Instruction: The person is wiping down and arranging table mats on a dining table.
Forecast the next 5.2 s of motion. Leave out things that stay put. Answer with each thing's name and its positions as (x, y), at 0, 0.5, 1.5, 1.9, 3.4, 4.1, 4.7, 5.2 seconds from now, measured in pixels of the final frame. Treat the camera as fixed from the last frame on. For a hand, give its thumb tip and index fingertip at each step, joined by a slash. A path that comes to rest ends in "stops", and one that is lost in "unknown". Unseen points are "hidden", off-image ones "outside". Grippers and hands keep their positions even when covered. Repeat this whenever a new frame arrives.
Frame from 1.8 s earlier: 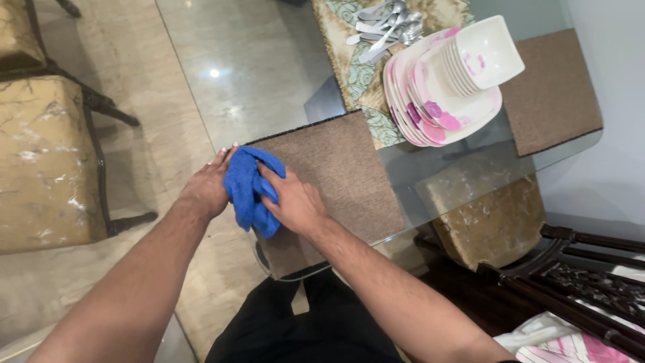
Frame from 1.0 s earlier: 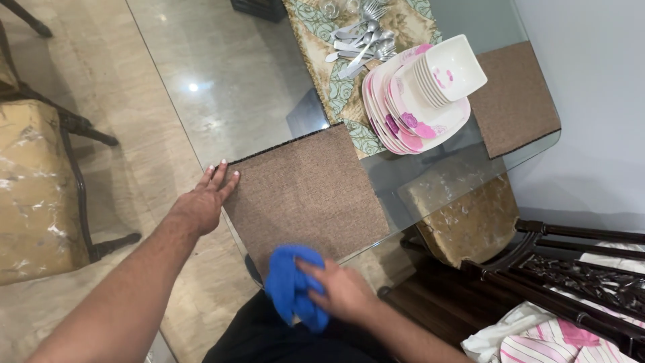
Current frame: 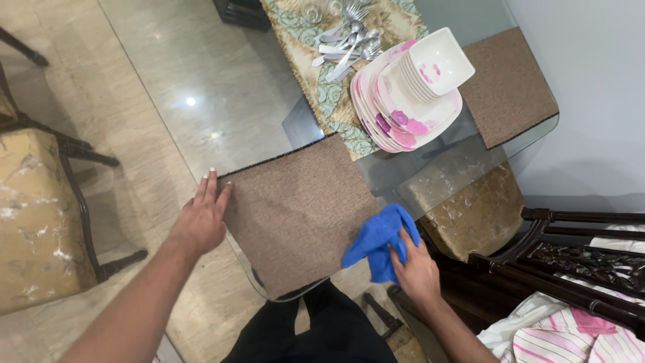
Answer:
blue cleaning cloth: (383, 240) (278, 197) (329, 167) (367, 191) (317, 247) (318, 329) (380, 215) (446, 194)
left hand: (214, 221)/(227, 181) (279, 241)/(246, 175) (279, 244)/(250, 170) (280, 247)/(249, 174) (265, 222)/(255, 172) (240, 229)/(259, 187) (364, 213)/(342, 183) (453, 163)/(441, 149)
right hand: (390, 251)/(402, 226) (292, 220)/(293, 184) (334, 185)/(334, 148) (369, 208)/(375, 181) (327, 265)/(320, 232) (334, 340)/(309, 320) (386, 219)/(399, 196) (469, 173)/(460, 154)

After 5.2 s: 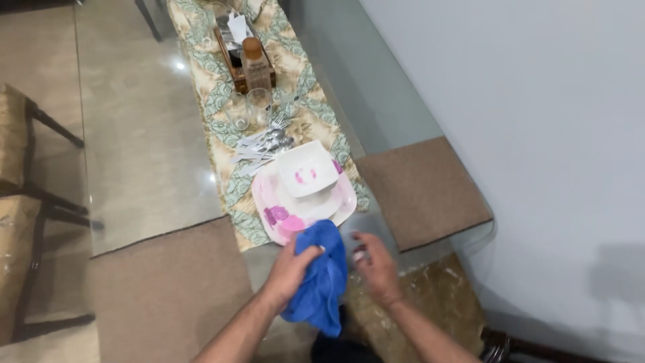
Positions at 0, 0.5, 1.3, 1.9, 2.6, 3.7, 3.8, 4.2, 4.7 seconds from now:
blue cleaning cloth: (319, 277) (348, 238) (355, 229) (362, 235) (359, 204) (370, 214) (369, 215) (372, 217) (404, 208)
brown woven table mat: (424, 193) (424, 193) (433, 177) (430, 184) (434, 181) (428, 163) (428, 164) (431, 165) (432, 159)
left hand: (318, 245)/(321, 230) (378, 234)/(394, 199) (385, 239)/(399, 215) (389, 239)/(400, 214) (386, 209)/(394, 189) (394, 210)/(399, 188) (393, 211)/(398, 190) (397, 212)/(402, 190) (411, 181)/(402, 183)
right hand: (356, 252)/(355, 232) (441, 215)/(455, 195) (428, 223)/(442, 208) (423, 216)/(424, 217) (424, 204)/(443, 190) (419, 191)/(440, 178) (421, 196)/(442, 181) (422, 196)/(443, 181) (403, 210)/(421, 190)

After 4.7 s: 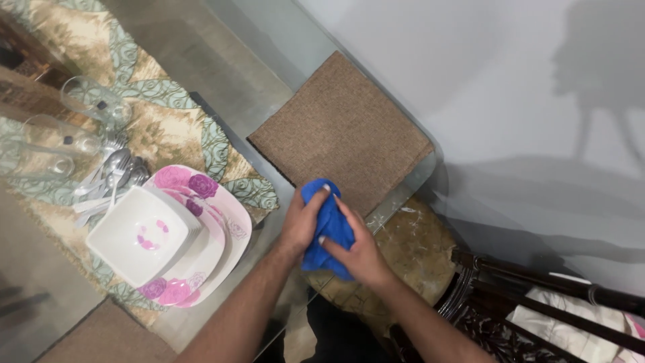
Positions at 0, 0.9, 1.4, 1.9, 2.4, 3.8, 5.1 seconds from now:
blue cleaning cloth: (326, 230) (310, 137) (390, 200) (373, 135) (326, 128) (361, 77) (438, 149)
left hand: (322, 188)/(317, 183) (312, 202)/(292, 131) (311, 200)/(284, 126) (327, 184)/(286, 128) (322, 188)/(289, 133) (322, 189)/(285, 128) (320, 189)/(282, 126)
right hand: (324, 240)/(340, 195) (309, 160)/(312, 130) (392, 218)/(403, 195) (371, 158)/(381, 136) (314, 159)/(326, 127) (365, 105)/(366, 82) (434, 172)/(443, 151)

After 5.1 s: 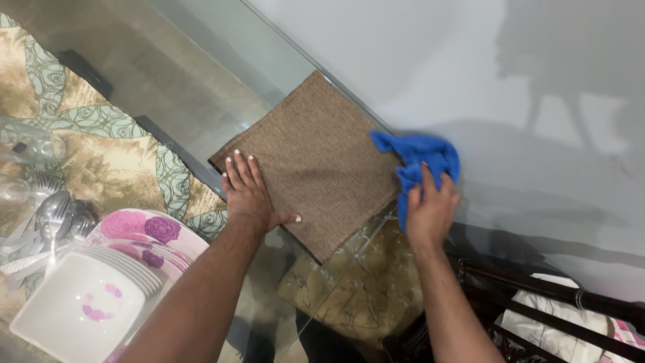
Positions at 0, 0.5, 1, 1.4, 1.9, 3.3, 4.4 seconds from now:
blue cleaning cloth: (421, 166) (298, 174) (415, 161) (319, 229) (387, 219) (437, 195) outside
left hand: (298, 222)/(248, 156) (299, 225)/(258, 160) (299, 226)/(249, 157) (289, 223)/(246, 157) (310, 227)/(268, 164) (319, 267)/(280, 209) outside
right hand: (419, 191)/(426, 168) (324, 201)/(309, 175) (416, 196)/(419, 171) (335, 265)/(325, 240) (399, 253)/(400, 230) (444, 224)/(449, 206) outside

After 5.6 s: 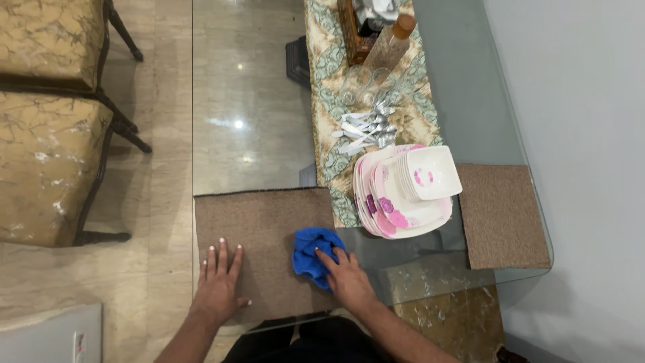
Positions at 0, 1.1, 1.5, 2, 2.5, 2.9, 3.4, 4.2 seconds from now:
blue cleaning cloth: (316, 254) (321, 252) (328, 256) (324, 245) (328, 245) (305, 246) (350, 238) (285, 275)
brown woven table mat: (265, 254) (268, 250) (276, 252) (270, 243) (277, 245) (278, 251) stops
left hand: (248, 304)/(237, 244) (253, 303)/(243, 243) (260, 305)/(251, 245) (255, 298)/(246, 237) (252, 302)/(242, 236) (251, 304)/(240, 235) (251, 308)/(237, 240) (252, 309)/(237, 242)
right hand: (328, 278)/(316, 249) (331, 275)/(322, 246) (337, 278)/(329, 250) (335, 269)/(325, 241) (337, 268)/(329, 242) (316, 272)/(304, 245) (360, 264)/(358, 238) (314, 301)/(296, 275)

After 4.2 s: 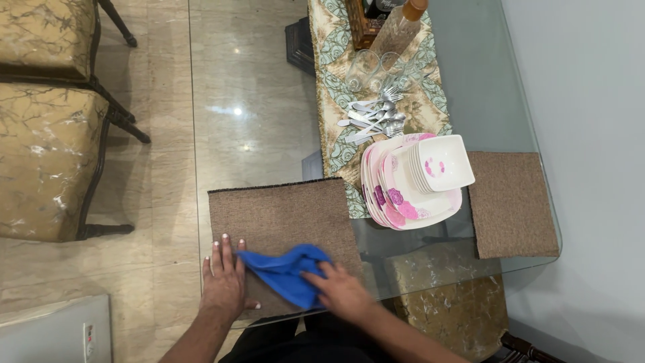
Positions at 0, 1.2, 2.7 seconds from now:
blue cleaning cloth: (290, 273) (241, 256) (311, 260)
left hand: (258, 309)/(240, 240) (212, 265)/(219, 229) (224, 279)/(232, 236)
right hand: (321, 299)/(302, 272) (264, 283)/(242, 256) (337, 290)/(326, 260)

